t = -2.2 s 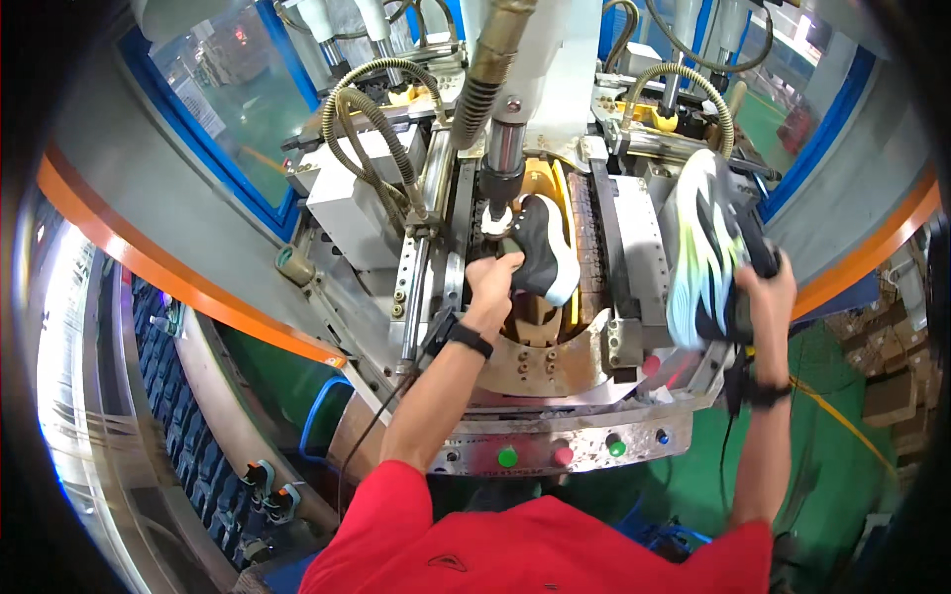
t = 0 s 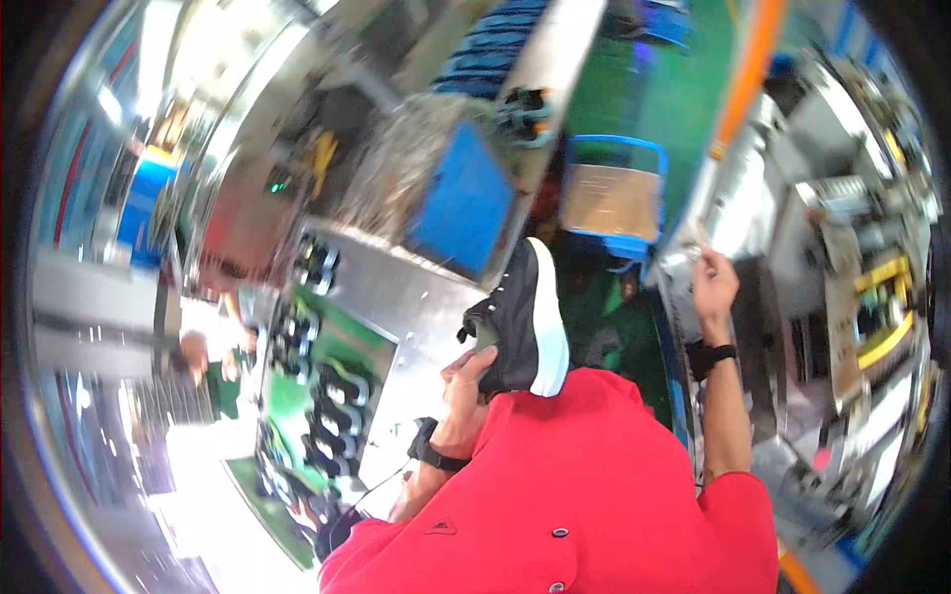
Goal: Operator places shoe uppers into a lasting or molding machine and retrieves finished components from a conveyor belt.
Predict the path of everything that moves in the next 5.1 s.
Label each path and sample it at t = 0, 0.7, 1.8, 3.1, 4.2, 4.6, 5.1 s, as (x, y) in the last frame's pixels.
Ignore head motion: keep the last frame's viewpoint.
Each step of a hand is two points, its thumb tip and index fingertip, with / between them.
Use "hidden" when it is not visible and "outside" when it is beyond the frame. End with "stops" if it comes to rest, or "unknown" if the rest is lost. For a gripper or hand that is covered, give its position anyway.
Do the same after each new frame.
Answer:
black sneaker with blue-green sole: (520, 324) (351, 356) (353, 341) stops
left hand: (493, 356)/(500, 345) (355, 365)/(359, 371) (379, 305)/(387, 304) (404, 163)/(366, 157) (411, 183)/(378, 183) (410, 189)/(376, 187) (406, 191)/(375, 188)
right hand: (699, 261)/(702, 250) (479, 76)/(505, 79) (445, 105)/(458, 112) (420, 116)/(435, 113) (425, 102)/(435, 94) (424, 111)/(434, 101) (419, 112)/(429, 102)

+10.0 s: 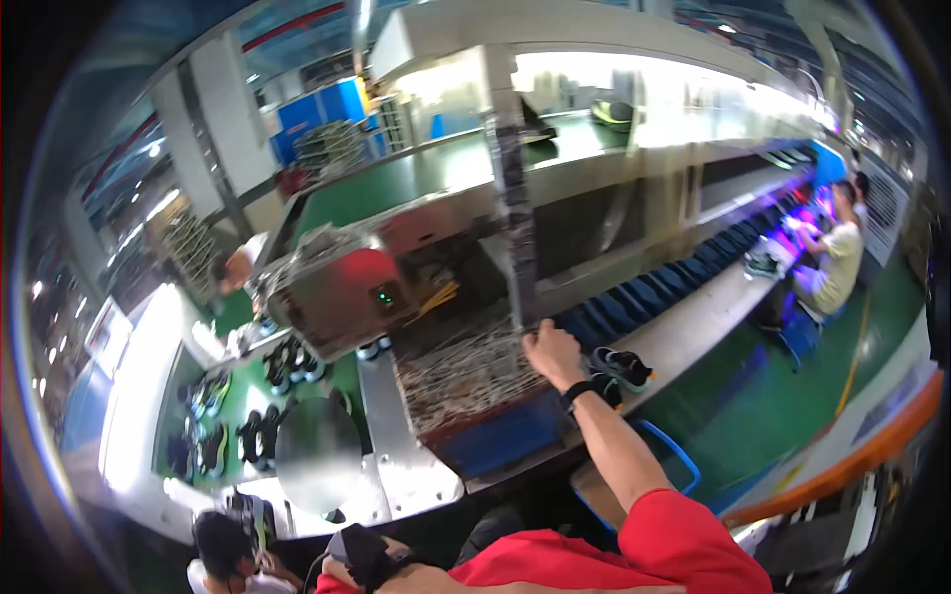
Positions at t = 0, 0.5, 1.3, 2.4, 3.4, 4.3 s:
black sneaker with blue-green sole: (532, 122) (532, 122) (532, 122) hidden (384, 165) (492, 372)
right hand: (532, 335)/(548, 332) (529, 332)/(547, 328) (540, 325)/(555, 315) (525, 360)/(532, 341) (536, 359)/(541, 344) (530, 354)/(517, 338)

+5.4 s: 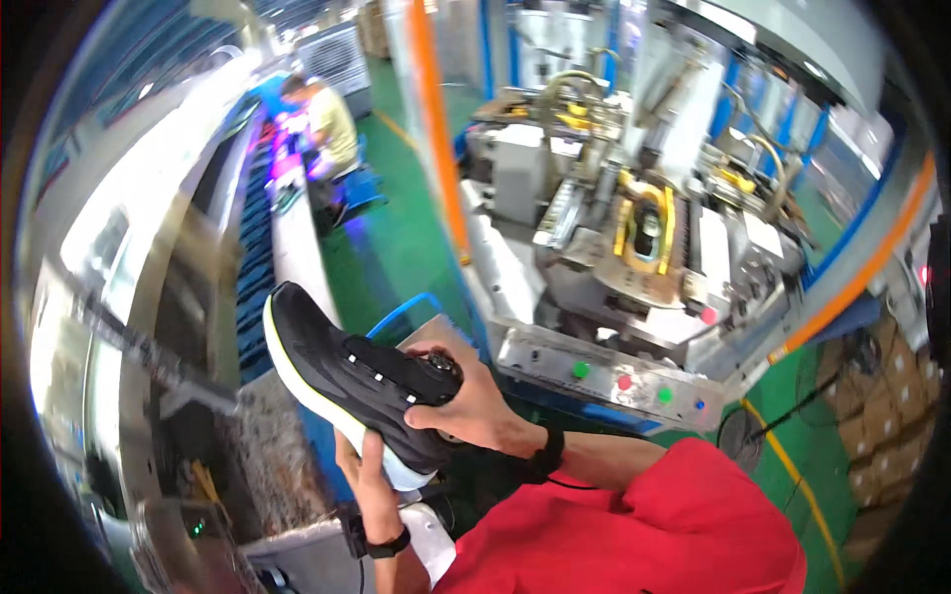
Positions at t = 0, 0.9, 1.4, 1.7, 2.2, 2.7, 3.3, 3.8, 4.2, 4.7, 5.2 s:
black sneaker with blue-green sole: (357, 382) (762, 293) (671, 227) (642, 254) (641, 232) (641, 232) hidden hidden hidden hidden hidden
black sneaker with blue-green sole: (646, 233) (657, 212) (633, 209) (541, 223) (475, 353) (522, 336) (532, 395) (427, 573) outside outside hidden
left hand: (368, 432)/(350, 399) (645, 238)/(634, 230) (588, 268)/(588, 266) (485, 295)/(482, 289) (448, 436)/(418, 402) (465, 393)/(461, 391) (511, 464)/(501, 458) (449, 582)/(451, 578) outside outside (362, 553)/(373, 541)
right hand: (412, 414)/(412, 354) (778, 304)/(794, 292) (682, 205)/(696, 203) (647, 220)/(659, 212) (590, 311)/(590, 296) (553, 370)/(554, 361) (563, 371)/(558, 362) (466, 327)/(463, 322) (131, 432)/(110, 441) unknown

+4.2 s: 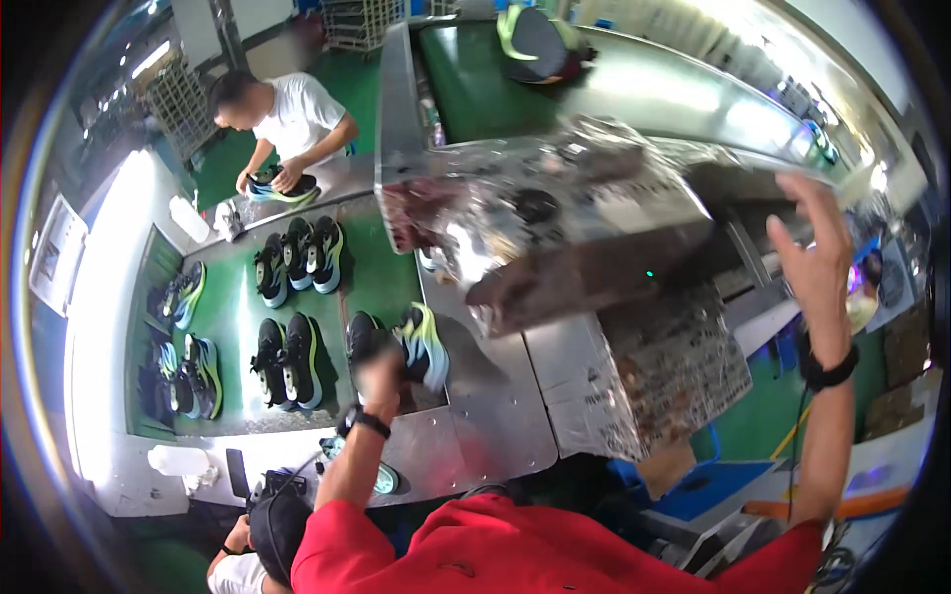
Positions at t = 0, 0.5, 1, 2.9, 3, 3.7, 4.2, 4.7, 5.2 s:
black sneaker with blue-green sole: (418, 347) (392, 245) hidden hidden hidden hidden hidden hidden (397, 243)
black sneaker with blue-green sole: (538, 45) (493, 46) outside outside outside outside outside outside hidden
black sneaker with blue-green sole: hidden hidden hidden outside outside (733, 569) (700, 582) (662, 593) (575, 525)
left hand: (400, 355)/(393, 357) (412, 277)/(392, 261) (537, 426)/(542, 432) outside outside (737, 563)/(736, 554) (703, 577)/(699, 574) (662, 590)/(657, 588) (545, 533)/(548, 522)
right hand: (784, 227)/(787, 186) (527, 53)/(499, 19) outside unknown

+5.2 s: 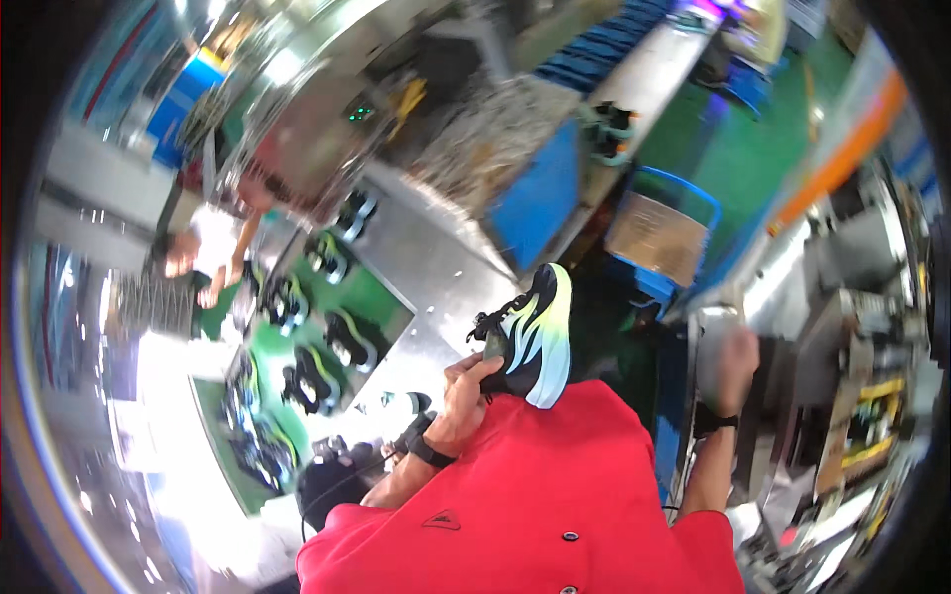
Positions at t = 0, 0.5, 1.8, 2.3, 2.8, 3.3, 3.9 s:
black sneaker with blue-green sole: (529, 339) (395, 313) (312, 273) hidden hidden hidden hidden
left hand: (496, 359)/(503, 351) (386, 331)/(392, 331) (327, 277)/(319, 280) (212, 251)/(213, 247) (294, 9)/(310, 10) (542, 10)/(599, 67) unknown
right hand: (732, 336)/(742, 327) (612, 82)/(624, 80) (683, 119)/(682, 115) (562, 110)/(578, 115) (521, 115)/(539, 114) stops

